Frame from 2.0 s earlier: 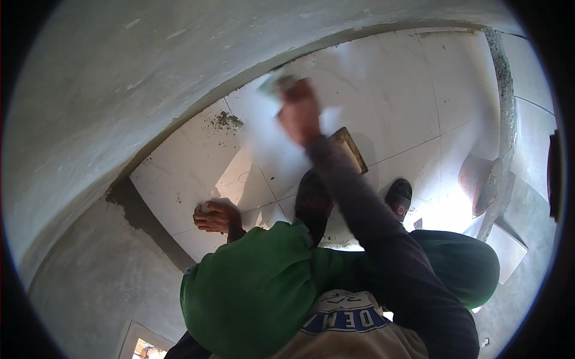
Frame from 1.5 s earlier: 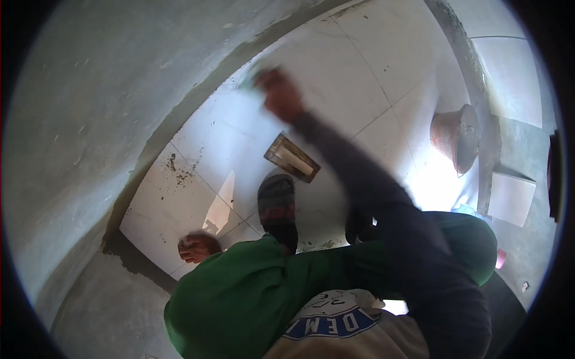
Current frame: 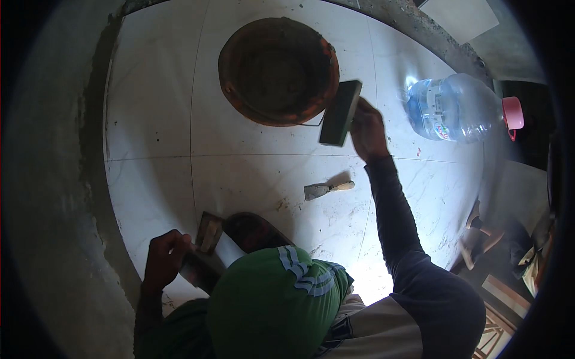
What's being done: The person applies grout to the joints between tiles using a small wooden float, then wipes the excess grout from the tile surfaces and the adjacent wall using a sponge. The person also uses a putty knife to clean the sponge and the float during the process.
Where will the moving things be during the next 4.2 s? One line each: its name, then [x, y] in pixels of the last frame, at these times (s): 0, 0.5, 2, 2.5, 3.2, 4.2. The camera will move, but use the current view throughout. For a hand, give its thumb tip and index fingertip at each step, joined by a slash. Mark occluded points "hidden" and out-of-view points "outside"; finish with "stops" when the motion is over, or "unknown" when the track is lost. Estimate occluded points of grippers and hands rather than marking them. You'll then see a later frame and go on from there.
green sponge float: [341, 113] [357, 150] [357, 177] [343, 169] [354, 179] [353, 174]
putty knife with wooden handle: [328, 188] [328, 188] [324, 171] [324, 187] [323, 169] [335, 188]
left hand: [186, 235]/[189, 247] [197, 230]/[195, 229] [311, 192]/[312, 179] [318, 192]/[318, 194] [319, 178]/[318, 177] [328, 183]/[324, 183]
right hand: [356, 106]/[346, 94] [379, 151]/[370, 132] [353, 181]/[352, 172] [341, 171]/[343, 162] [341, 178]/[343, 174] [344, 178]/[343, 168]

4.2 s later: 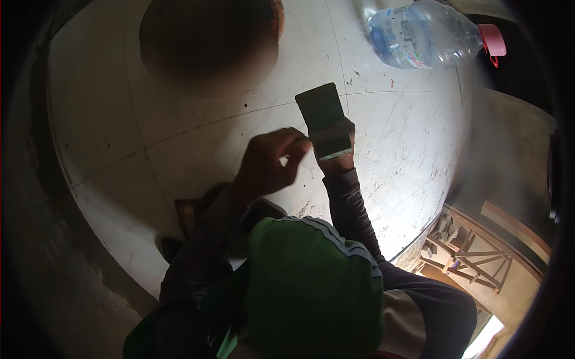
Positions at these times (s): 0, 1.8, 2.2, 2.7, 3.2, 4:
green sponge float: [324, 120] [329, 117] [320, 120] [312, 130] [300, 125] [309, 149]
putty knife with wooden handle: [307, 140] [289, 119] [263, 99] [263, 100] [277, 126] [263, 114]
left hand: [298, 136]/[293, 137] [288, 126]/[283, 131] [261, 116]/[260, 119] [261, 118]/[264, 126] [275, 134]/[269, 138] [254, 122]/[254, 131]
right hand: [315, 126]/[312, 116] [335, 116]/[327, 110] [325, 115]/[309, 108] [318, 120]/[301, 112] [313, 108]/[309, 105] [334, 126]/[315, 122]

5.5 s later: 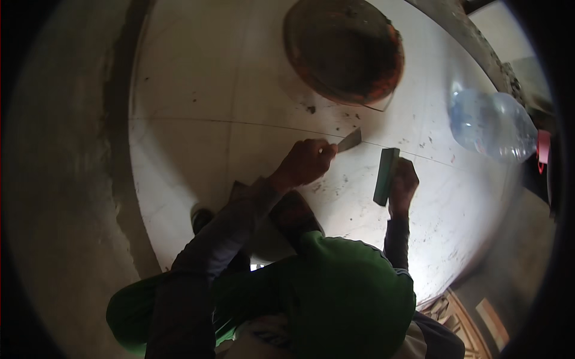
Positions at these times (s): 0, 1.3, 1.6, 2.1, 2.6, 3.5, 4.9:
green sponge float: [386, 177] outside outside [155, 17] [147, 34] outside [159, 25]
putty knife with wooden handle: [341, 145] [254, 109] [254, 109] [254, 109] hidden hidden hidden
left hand: [339, 147]/[332, 158] [168, 75]/[157, 71] [179, 67]/[168, 62] [175, 74]/[163, 70] [171, 72]/[160, 70] [175, 71]/[165, 72] [144, 164]/[133, 173]
right hand: [398, 165]/[394, 161] outside outside [159, 6]/[163, 9] [152, 24]/[153, 24] outside [169, 31]/[160, 26]

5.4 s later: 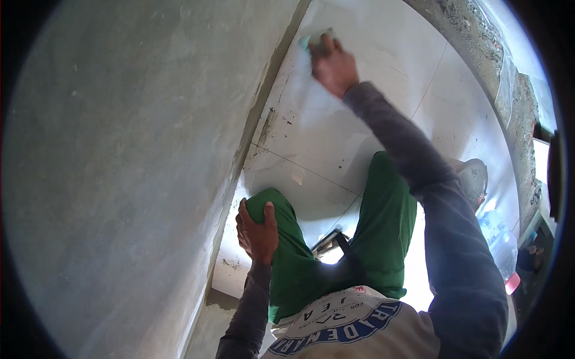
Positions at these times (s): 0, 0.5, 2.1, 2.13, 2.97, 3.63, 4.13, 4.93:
green sponge float: [316, 40] [289, 99] outside outside outside [288, 2] [300, 9] [269, 88]
left hand: [270, 205]/[243, 201] [266, 206]/[240, 201] [323, 130]/[298, 122] [320, 131]/[295, 123] [316, 131]/[290, 123] [317, 130]/[292, 123] stops
right hand: [315, 64]/[312, 45] [291, 119]/[290, 104] outside outside outside outside [307, 14]/[306, 9] [287, 68]/[287, 61]

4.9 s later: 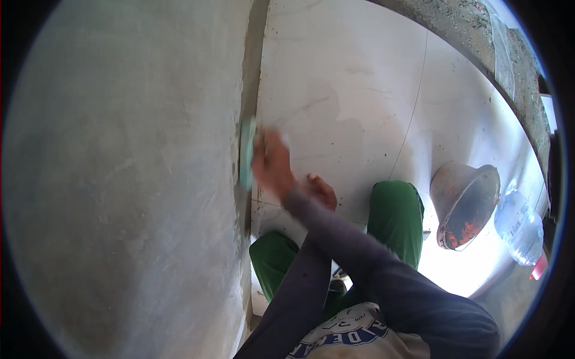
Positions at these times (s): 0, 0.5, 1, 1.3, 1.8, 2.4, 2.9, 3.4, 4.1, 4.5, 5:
green sponge float: [248, 153] [236, 101] [251, 109] [261, 67] [237, 112] [249, 65] [241, 74] [235, 126] [235, 111] [255, 92] [221, 89]
left hand: [314, 173]/[289, 171] [311, 173]/[285, 172] [315, 172]/[287, 171] [317, 169]/[288, 169] [303, 174]/[278, 174] [310, 174]/[286, 170] [307, 176]/[283, 172] [302, 177]/[282, 175] [310, 172]/[285, 172] [315, 170]/[289, 171] [308, 173]/[283, 173]
right hand: [260, 126]/[258, 117] [253, 103]/[250, 98] [265, 93]/[264, 87] [264, 63]/[262, 59] [249, 85]/[247, 84] [264, 37]/[263, 38] [254, 53]/[253, 49] [251, 121]/[253, 120] [254, 104]/[249, 96] [262, 86]/[258, 80] [250, 70]/[242, 63]

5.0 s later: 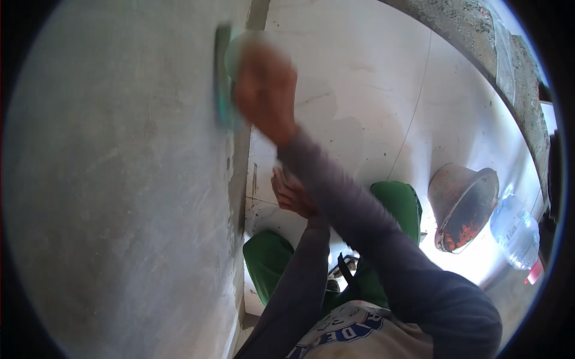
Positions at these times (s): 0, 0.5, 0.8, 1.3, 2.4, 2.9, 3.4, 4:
green sponge float: [227, 76] [253, 87] [260, 62] [254, 10] [233, 154] [229, 101] [240, 147] [242, 204]
left hand: [310, 169]/[284, 168] [315, 168]/[288, 164] [314, 170]/[289, 164] [313, 172]/[288, 166] [312, 171]/[288, 169] [307, 167]/[285, 163] [312, 169]/[294, 163] [292, 231]/[278, 229]
right hand: [259, 59]/[251, 51] [272, 57]/[266, 54] [275, 34]/[270, 38] outside [247, 122]/[246, 118] [246, 97]/[247, 94] [257, 125]/[256, 120] [248, 201]/[242, 194]

